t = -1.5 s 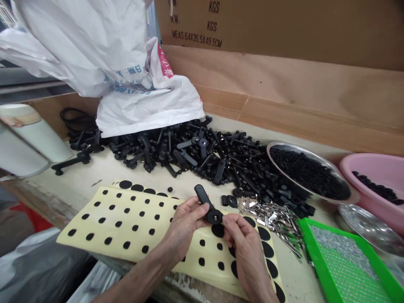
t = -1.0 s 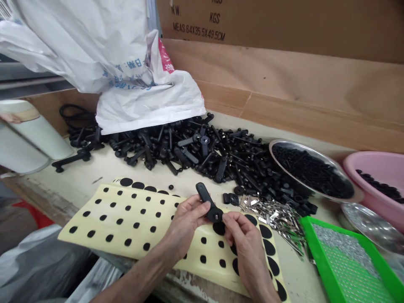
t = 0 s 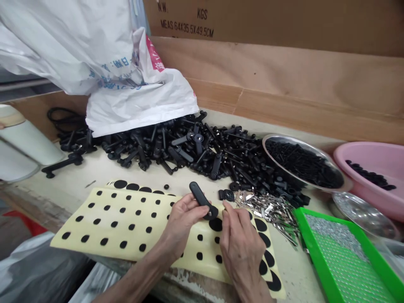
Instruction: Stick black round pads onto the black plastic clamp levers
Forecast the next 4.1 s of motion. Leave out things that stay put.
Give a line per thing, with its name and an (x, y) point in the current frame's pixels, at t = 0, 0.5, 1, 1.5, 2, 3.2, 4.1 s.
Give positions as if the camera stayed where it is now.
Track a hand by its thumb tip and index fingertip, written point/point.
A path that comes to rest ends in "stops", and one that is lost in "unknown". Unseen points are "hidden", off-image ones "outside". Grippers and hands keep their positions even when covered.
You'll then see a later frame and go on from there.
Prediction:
black plastic clamp lever: (203, 199) (191, 212) hidden hidden hidden hidden hidden
black round pad: (211, 213) (195, 231) hidden hidden hidden hidden hidden
black round pad: (216, 225) (216, 225) (216, 225) (215, 227) (214, 230) (212, 224) (216, 216)
left hand: (210, 207)/(209, 197) (189, 218)/(193, 198) (46, 245)/(61, 229) (217, 267)/(211, 238) (212, 245)/(212, 233) (213, 212)/(215, 217) (214, 213)/(211, 218)
right hand: (227, 215)/(223, 204) (224, 214)/(215, 217) (217, 231)/(222, 225) (220, 230)/(221, 230) (224, 234)/(224, 241) (224, 232)/(220, 239) (226, 217)/(224, 222)

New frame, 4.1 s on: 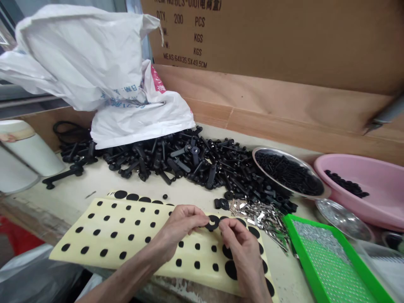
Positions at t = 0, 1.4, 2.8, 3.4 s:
black plastic clamp lever: hidden (191, 215) (185, 210) (184, 209)
black round pad: (213, 223) (211, 197) (192, 222) (191, 221)
left hand: (211, 220)/(208, 225) (190, 221)/(194, 214) (185, 212)/(187, 206) (186, 215)/(188, 206)
right hand: (222, 223)/(221, 229) (207, 228)/(217, 211) (199, 222)/(200, 231) (199, 222)/(199, 230)

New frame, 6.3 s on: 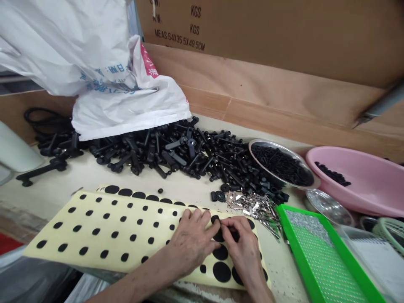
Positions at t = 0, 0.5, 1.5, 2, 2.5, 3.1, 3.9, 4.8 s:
black plastic clamp lever: hidden hidden hidden (122, 166) (141, 176) (179, 211) (180, 210) (181, 207)
black round pad: (216, 221) (216, 221) (214, 224) hidden hidden (210, 188) (184, 222) (186, 216)
left hand: (219, 243)/(219, 223) (220, 242)/(219, 223) (213, 221)/(215, 223) (137, 174)/(136, 168) (154, 185)/(150, 182) (178, 203)/(184, 203) (182, 200)/(187, 206) (184, 199)/(186, 209)

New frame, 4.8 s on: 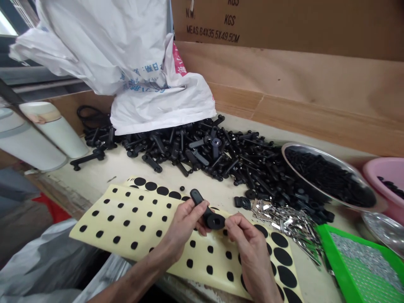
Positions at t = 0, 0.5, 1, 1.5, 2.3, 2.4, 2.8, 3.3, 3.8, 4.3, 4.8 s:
left hand: (209, 201)/(211, 211) (209, 200)/(210, 210) (208, 200)/(209, 210) (207, 199)/(208, 210) (207, 199)/(207, 211) (207, 199)/(207, 211) (207, 199)/(207, 210) (208, 199)/(208, 209) (208, 199)/(210, 207) (207, 201)/(210, 206) (214, 215)/(210, 206)
right hand: (229, 218)/(231, 234) (225, 217)/(226, 231) (222, 217)/(223, 232) (222, 217)/(222, 229) (223, 216)/(223, 230) (222, 216)/(223, 229) (222, 216)/(222, 230) (222, 216)/(222, 229) (222, 216)/(222, 229) (222, 217)/(222, 228) (225, 223)/(221, 220)

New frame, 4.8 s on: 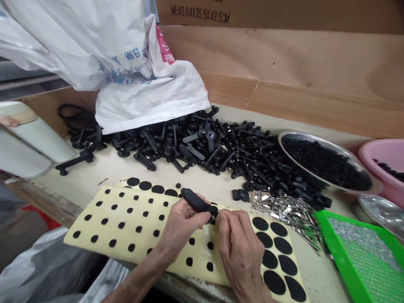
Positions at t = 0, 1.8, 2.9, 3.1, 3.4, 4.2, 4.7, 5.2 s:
black plastic clamp lever: hidden hidden hidden hidden hidden (210, 160) (221, 221) (194, 202)
black round pad: hidden (245, 237) (245, 247) (246, 240) (231, 220) (242, 213) (242, 200) (215, 211)
left hand: (211, 212)/(207, 203) (131, 254)/(138, 232) (237, 249)/(240, 237) (241, 241)/(239, 242) (227, 220)/(226, 226) (209, 175)/(213, 175) (220, 222)/(226, 230) (196, 202)/(201, 202)
right hand: (223, 218)/(219, 216) (255, 240)/(251, 238) (264, 254)/(261, 259) (264, 243)/(258, 246) (249, 224)/(245, 214) (260, 223)/(258, 230) (230, 207)/(239, 182) (228, 217)/(228, 229)

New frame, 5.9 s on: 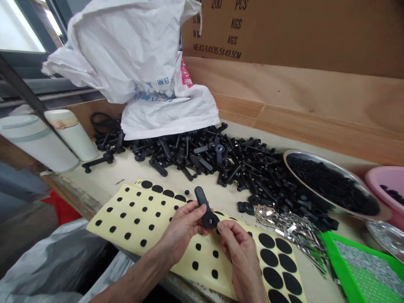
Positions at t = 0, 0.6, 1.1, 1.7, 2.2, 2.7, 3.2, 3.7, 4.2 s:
black plastic clamp lever: (205, 208) (205, 208) (205, 209) (202, 211) (194, 216) hidden hidden hidden hidden
black round pad: (211, 221) (211, 222) (213, 221) (208, 225) (200, 228) hidden hidden hidden hidden
black round pad: (267, 284) (267, 284) (267, 284) (267, 284) (267, 284) (267, 284) (267, 284) (267, 284) (248, 266)
yellow backing sheet with black pads: (184, 233) (184, 233) (184, 233) (184, 233) (184, 233) (186, 236) (171, 219) stops
left hand: (207, 206)/(211, 208) (206, 206)/(211, 210) (212, 218)/(213, 210) (207, 215)/(209, 212) (191, 216)/(195, 217) unknown
right hand: (219, 223)/(218, 231) (219, 222)/(217, 231) (228, 225)/(219, 229) (217, 218)/(213, 224) (207, 241)/(206, 228) (244, 244)/(239, 234) (251, 234)/(244, 232) (248, 254)/(244, 252) (251, 260)/(250, 270)

